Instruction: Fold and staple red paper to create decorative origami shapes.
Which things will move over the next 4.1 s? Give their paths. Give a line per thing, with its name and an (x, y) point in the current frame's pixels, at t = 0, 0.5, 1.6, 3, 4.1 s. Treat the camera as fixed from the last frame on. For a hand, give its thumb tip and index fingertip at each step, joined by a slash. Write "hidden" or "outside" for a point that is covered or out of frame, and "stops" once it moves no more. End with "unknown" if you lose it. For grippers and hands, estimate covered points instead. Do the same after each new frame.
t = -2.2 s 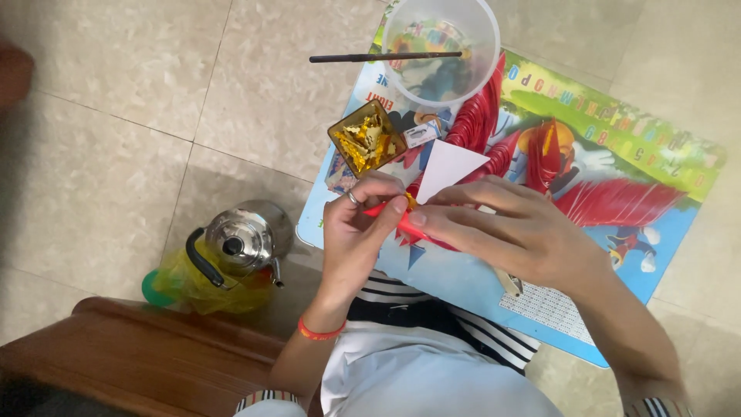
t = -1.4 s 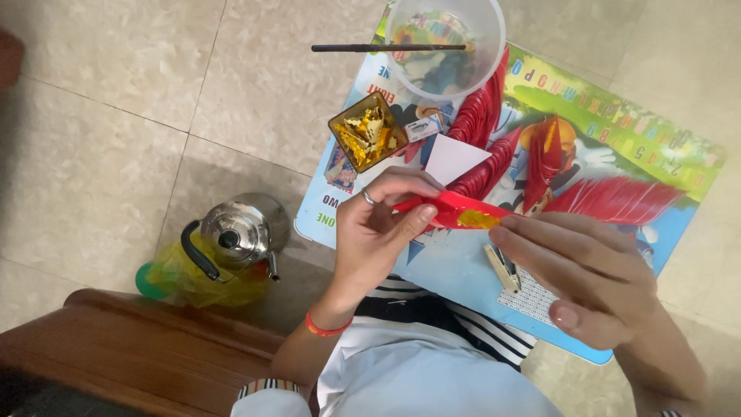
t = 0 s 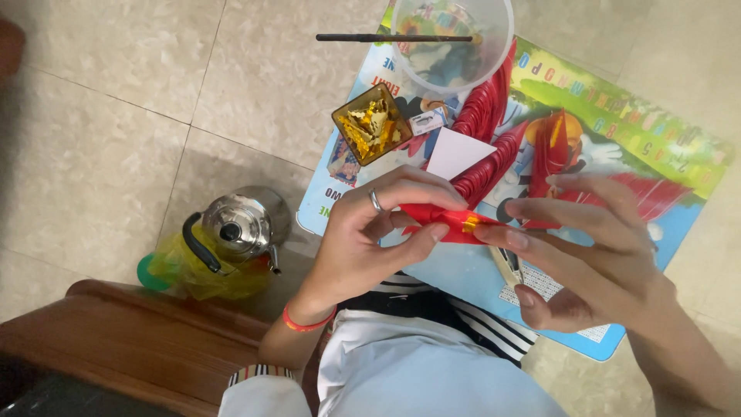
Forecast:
red paper cone with gold foil: (454, 224) (463, 224) (471, 215) (472, 223) (476, 221)
left hand: (440, 234)/(455, 204) (441, 231)/(454, 201) (447, 219)/(462, 193) (474, 227)/(478, 202) (473, 231)/(479, 203)
right hand: (523, 268)/(510, 222) (534, 263)/(537, 210) (536, 228)/(536, 165) (509, 231)/(512, 178) (525, 226)/(534, 177)

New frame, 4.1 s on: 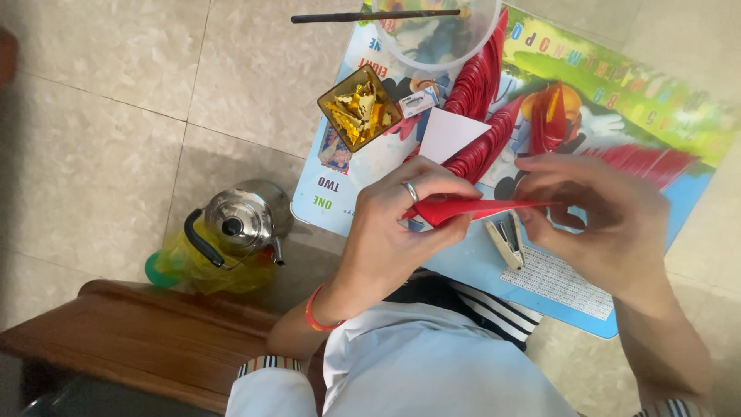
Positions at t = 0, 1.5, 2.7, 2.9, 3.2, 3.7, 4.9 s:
red paper cone with gold foil: (469, 210) (478, 212) (475, 218) (477, 217) (478, 218) (496, 222) (532, 241)
left hand: (465, 221)/(469, 191) (464, 221)/(485, 199) (466, 223)/(481, 205) (469, 221)/(482, 205) (472, 225)/(486, 209) (480, 208)/(493, 214) (529, 230)/(530, 227)
right hand: (522, 212)/(529, 161) (525, 212)/(532, 149) (514, 221)/(518, 160) (520, 217)/(523, 159) (524, 220)/(520, 162) (538, 230)/(561, 170) (543, 258)/(539, 199)

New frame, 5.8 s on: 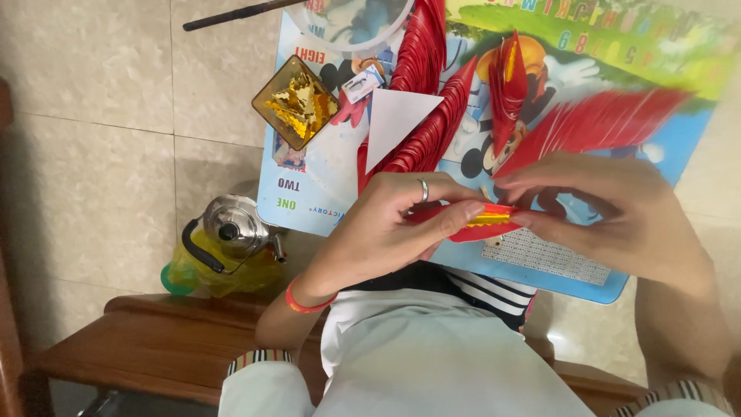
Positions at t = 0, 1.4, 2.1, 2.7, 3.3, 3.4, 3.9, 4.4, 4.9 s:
red paper cone with gold foil: (480, 220) (484, 222) (485, 224) (491, 225) (489, 225) (492, 225) (535, 170) (546, 49) (529, 53)
left hand: (474, 212)/(483, 204) (475, 215)/(487, 207) (476, 221)/(491, 211) (474, 216)/(487, 212) (475, 216)/(486, 207) (478, 213)/(487, 208) (504, 174)/(505, 137) (501, 169)/(504, 129) (489, 156)/(494, 129)
right hand: (521, 220)/(509, 178) (547, 262)/(531, 219) (559, 258)/(540, 216) (602, 278)/(565, 221) (584, 267)/(561, 211) (552, 263)/(554, 209) (550, 193)/(525, 138) (563, 55)/outside (551, 66)/(521, 2)

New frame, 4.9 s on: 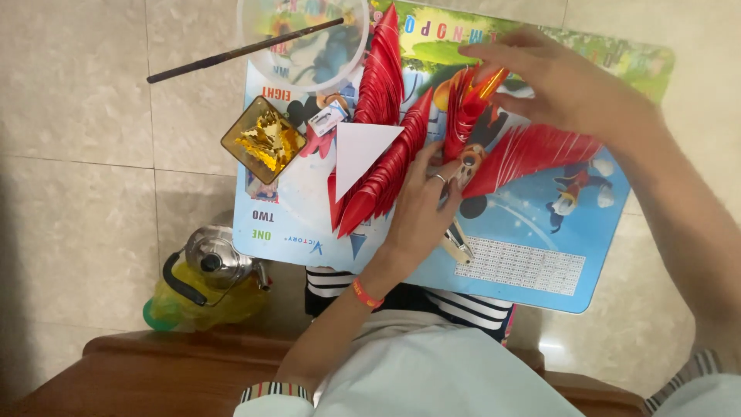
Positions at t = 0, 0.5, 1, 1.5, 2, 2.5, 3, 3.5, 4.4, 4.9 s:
red paper cone with gold foil: (483, 93) (471, 107) (476, 101) (475, 101) (485, 97) stops
plain red paper cone: hidden hidden hidden hidden hidden hidden hidden hidden (477, 162) (497, 149)
left hand: (457, 185)/(459, 161) (451, 181)/(453, 164) (449, 181)/(453, 164) (452, 180)/(453, 165) (454, 183)/(455, 167) (503, 204)/(494, 162) (501, 205)/(494, 155) (494, 209)/(492, 163) (446, 213)/(443, 164) (438, 192)/(442, 142)
right hand: (504, 103)/(469, 51) (471, 120)/(458, 63) (478, 123)/(479, 81) (474, 129)/(475, 81) (525, 132)/(529, 84) (526, 181)/(550, 142) (517, 180)/(555, 135) (506, 190)/(552, 136) (509, 191)/(551, 138) (586, 162)/(606, 130)

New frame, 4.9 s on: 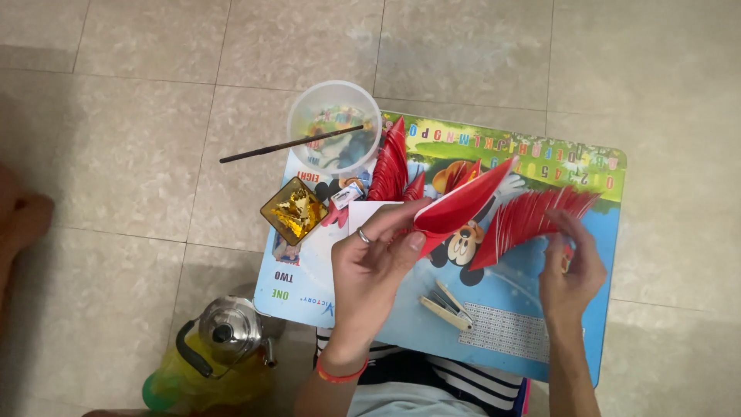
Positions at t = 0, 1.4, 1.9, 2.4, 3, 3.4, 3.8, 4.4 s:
plain red paper cone: (461, 206) (457, 234) (452, 218) (424, 218) (421, 213) (432, 209) (382, 225) (371, 223)
left hand: (423, 236)/(424, 202) (443, 255)/(440, 230) (428, 264)/(410, 225) (394, 268)/(373, 241) (400, 270)/(374, 232) (396, 272)/(371, 238) (371, 259)/(351, 232) (358, 257)/(340, 234)
right hand: (548, 234)/(559, 209) (478, 252)/(512, 183) (450, 259)/(485, 178) (426, 252)/(488, 153) (427, 243)/(493, 156) (441, 238)/(510, 148) (462, 247)/(487, 192) (430, 270)/(428, 222)

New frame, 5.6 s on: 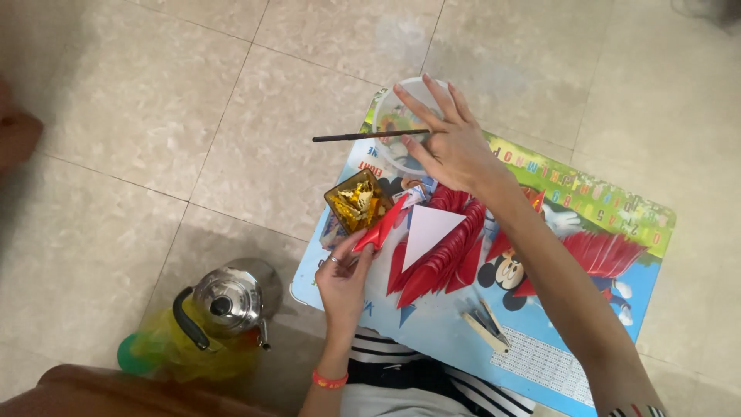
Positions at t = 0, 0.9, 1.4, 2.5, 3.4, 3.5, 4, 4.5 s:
plain red paper cone: (383, 225) (454, 230) (442, 257) (438, 270) (387, 247) (383, 246) (378, 240) (386, 230)
left hand: (370, 249)/(363, 230) (406, 237)/(415, 222) (403, 246)/(418, 240) (390, 257)/(403, 246) (343, 248)/(352, 236) (340, 248)/(348, 236) (337, 244)/(344, 230) (345, 232)/(353, 221)
right hand: (404, 144)/(414, 150) (549, 281)/(467, 243) (542, 296)/(475, 268) (589, 333)/(495, 282) (439, 128)/(420, 135) (420, 131)/(414, 142) (413, 138)/(428, 144) (504, 107)/(438, 115)

